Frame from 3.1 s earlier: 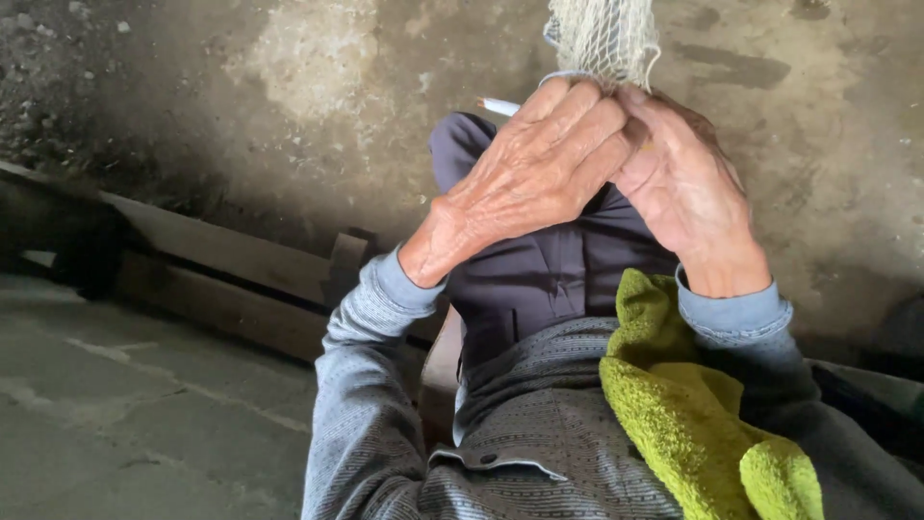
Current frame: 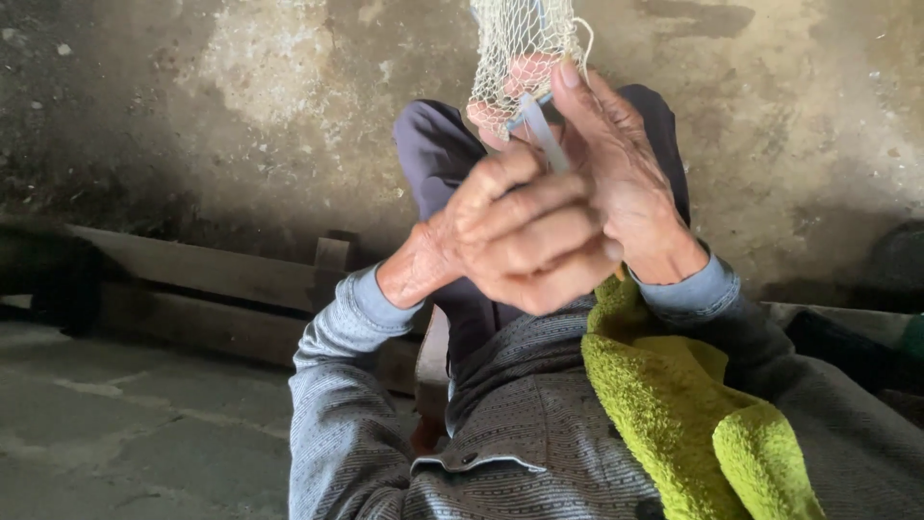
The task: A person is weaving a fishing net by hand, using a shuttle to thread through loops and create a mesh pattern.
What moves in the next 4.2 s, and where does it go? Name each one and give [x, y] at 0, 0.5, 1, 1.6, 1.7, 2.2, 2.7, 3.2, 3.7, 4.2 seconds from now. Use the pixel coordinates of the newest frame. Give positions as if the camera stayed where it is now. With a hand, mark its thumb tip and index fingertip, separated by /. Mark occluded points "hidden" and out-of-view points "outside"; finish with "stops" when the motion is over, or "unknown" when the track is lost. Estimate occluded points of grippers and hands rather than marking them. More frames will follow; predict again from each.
white mesh fishing net: [524, 58] [527, 53] [558, 39] [551, 53] [549, 61] [548, 73] [544, 79] [543, 88] stops
orange-tipped netting shuttle with white thread: [556, 156] [636, 161] [616, 212] [574, 324] [562, 288] [608, 300] [624, 303] [505, 226] [522, 188] [519, 183]
blue mesh gauge stick: [525, 113] [538, 106] [554, 98] [565, 95] [563, 103] [563, 103] [565, 110] [561, 122] stops
left hand: [600, 233]/[608, 211] [589, 123]/[557, 90] [607, 195]/[613, 194] [612, 309]/[618, 306] [546, 293]/[566, 294] [625, 279]/[658, 276] [626, 301]/[653, 288] [503, 200]/[526, 188] [533, 188]/[534, 159] [529, 186]/[525, 159]
right hand: [581, 81]/[531, 88] [589, 58]/[618, 119] [577, 61]/[555, 90] [600, 57]/[566, 50] [597, 65]/[565, 58] [598, 68]/[565, 58] [591, 81]/[567, 72] [576, 91]/[561, 74] [562, 93]/[573, 109] [563, 92]/[570, 99]

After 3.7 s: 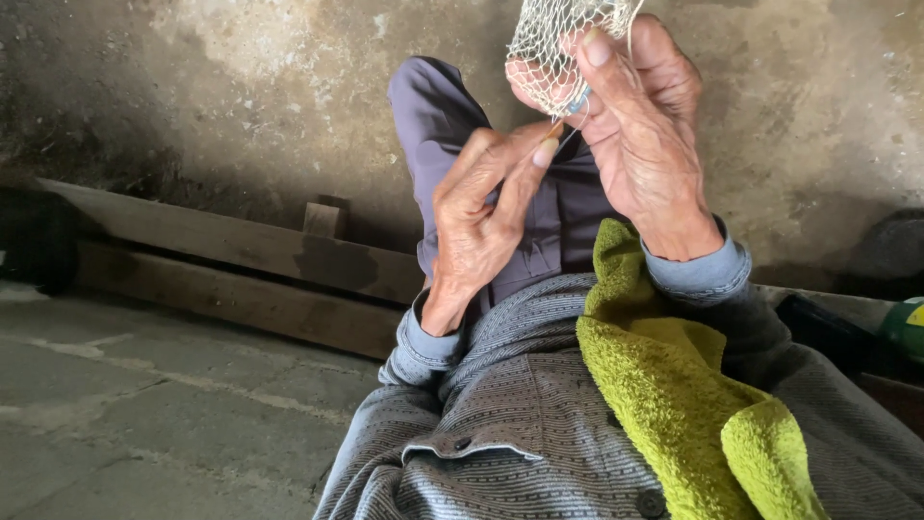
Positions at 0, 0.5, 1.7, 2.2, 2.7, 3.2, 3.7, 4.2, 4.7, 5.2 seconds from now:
white mesh fishing net: [563, 48] [564, 47] [527, 60] [531, 58] [524, 58] [516, 63] [512, 66] [513, 70] [516, 71] [517, 63]
orange-tipped netting shuttle with white thread: [534, 159] [532, 153] [592, 257] [502, 177] [500, 181] [513, 198] [520, 191] [526, 191] [525, 193] [522, 198]
blue mesh gauge stick: [582, 94] [585, 91] [565, 75] [566, 70] [560, 68] [550, 75] [547, 77] [549, 79] stops
left hand: [546, 159]/[549, 127] [542, 157]/[540, 126] [609, 262]/[615, 228] [514, 189]/[515, 165] [507, 177]/[512, 158] [527, 172]/[524, 154] [525, 168]/[522, 150] [533, 172]/[530, 154] [534, 171]/[535, 155] [529, 175]/[531, 165]
right hand: [589, 50]/[599, 70] [590, 49]/[598, 58] [565, 82]/[545, 61] [567, 83]/[554, 69] [562, 80]/[552, 75] [549, 92]/[546, 82] [543, 93]/[546, 96] stops

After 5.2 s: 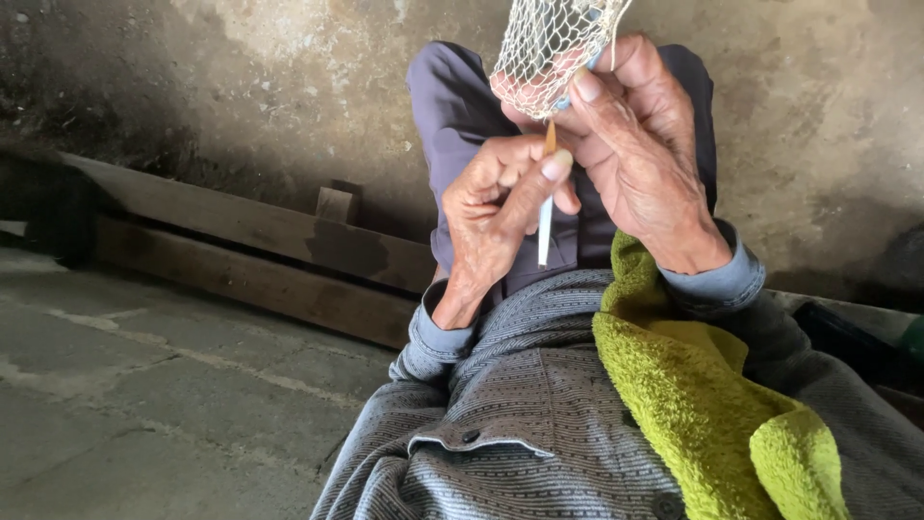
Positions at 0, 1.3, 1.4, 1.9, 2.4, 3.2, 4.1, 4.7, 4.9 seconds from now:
left hand: [557, 169]/[558, 158] [554, 151]/[558, 136] [554, 151]/[558, 136] [555, 153]/[553, 136] [559, 154]/[561, 138] [557, 150]/[561, 138] [563, 154]/[562, 138] [570, 163]/[570, 145] [572, 163]/[571, 150]

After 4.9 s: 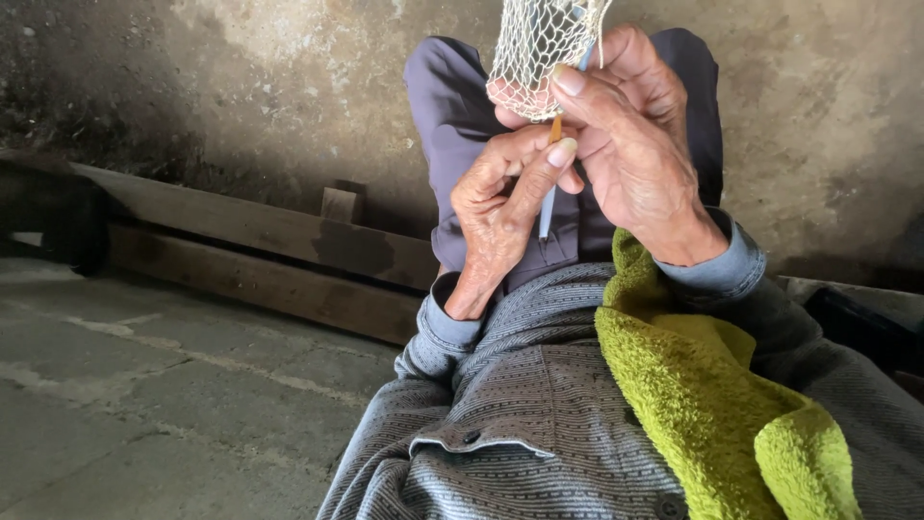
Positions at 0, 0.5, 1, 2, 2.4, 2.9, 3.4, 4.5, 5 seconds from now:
right hand: [564, 77]/[579, 73] [575, 75]/[587, 67] [567, 80]/[573, 79] [564, 90]/[568, 77] [561, 89]/[560, 72] [560, 90]/[556, 71] [562, 89]/[564, 73] [561, 85]/[574, 77] [565, 77]/[579, 71]

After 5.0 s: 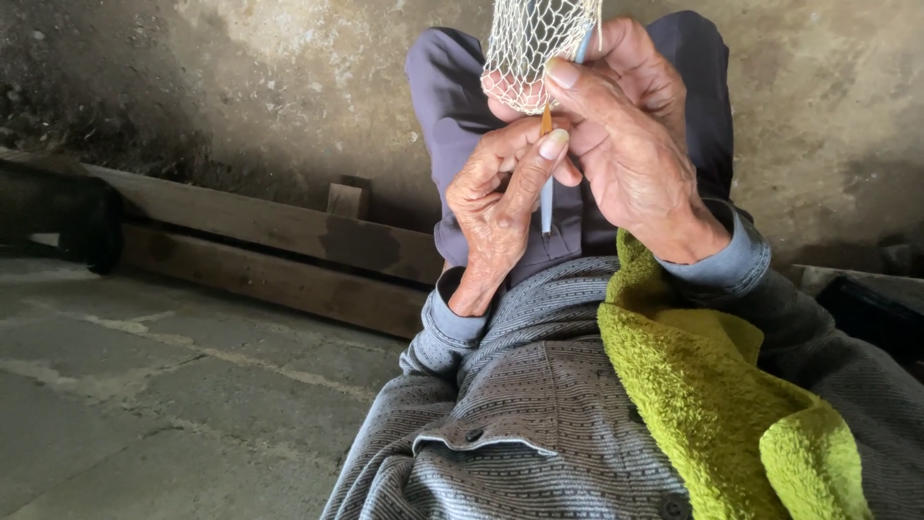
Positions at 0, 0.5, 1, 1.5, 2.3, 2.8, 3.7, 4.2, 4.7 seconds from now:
orange-tipped netting shuttle with white thread: [547, 170] [548, 172] [550, 170] [536, 159] [513, 134] [515, 142] [522, 129] [515, 124] [515, 122]
left hand: [556, 148]/[554, 129] [558, 149]/[555, 131] [562, 147]/[561, 131] [546, 161]/[547, 139] [526, 138]/[514, 102] [538, 142]/[528, 108] [531, 130]/[523, 98] [523, 129]/[522, 101] [516, 130]/[518, 99]
right hand: [558, 68]/[574, 61] [561, 68]/[575, 63] [564, 66]/[578, 61] [581, 56]/[584, 50] [581, 54]/[574, 48] [579, 58]/[583, 49] stops

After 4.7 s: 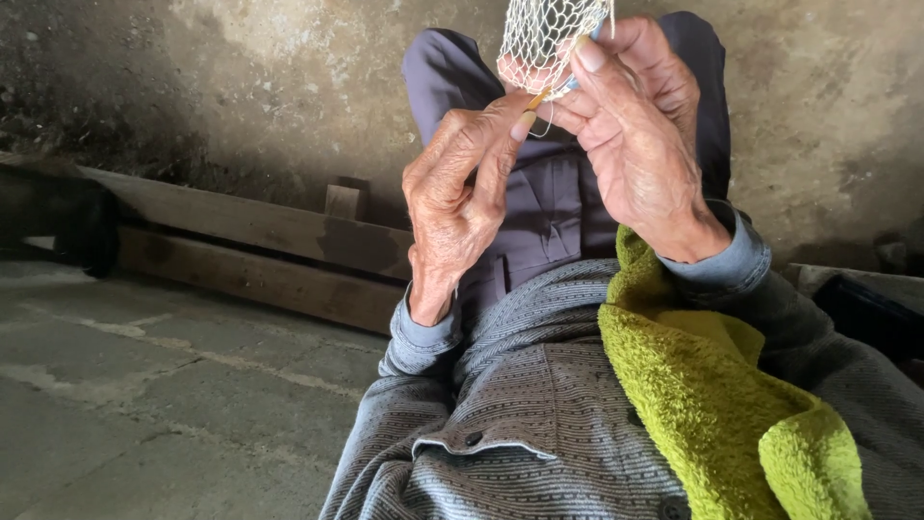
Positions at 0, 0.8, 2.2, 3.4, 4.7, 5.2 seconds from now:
white mesh fishing net: [549, 40] [557, 40] [544, 17] outside [548, 35] [542, 53]
orange-tipped netting shuttle with white thread: [518, 123] [529, 117] [564, 100] [573, 209] [617, 239] [627, 242]
blue mesh gauge stick: [593, 36] [603, 34] hidden [567, 56] [568, 74] [561, 100]
left hand: [519, 131]/[522, 99] [524, 127]/[528, 95] [567, 111]/[565, 74] [615, 231]/[621, 272] [670, 255]/[709, 225] [688, 254]/[720, 216]
right hand: [587, 56]/[587, 49] [597, 52]/[596, 48] [632, 38]/[569, 63] [602, 27]/[574, 32] [584, 53]/[569, 45] [577, 83]/[554, 53]

